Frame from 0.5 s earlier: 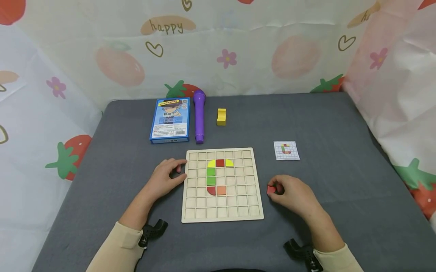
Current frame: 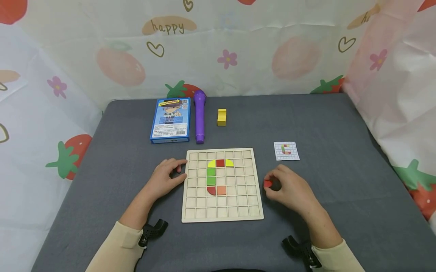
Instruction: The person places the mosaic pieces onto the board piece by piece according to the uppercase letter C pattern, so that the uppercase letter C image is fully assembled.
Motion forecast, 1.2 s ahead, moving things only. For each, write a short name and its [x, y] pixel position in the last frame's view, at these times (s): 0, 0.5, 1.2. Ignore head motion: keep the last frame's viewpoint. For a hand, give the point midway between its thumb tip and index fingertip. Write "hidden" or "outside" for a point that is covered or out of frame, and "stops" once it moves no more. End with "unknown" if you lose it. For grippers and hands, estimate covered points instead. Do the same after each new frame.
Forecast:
red quarter-circle mosaic piece: [268, 184] [242, 182] hidden
right hand: [261, 183] [239, 180] unknown

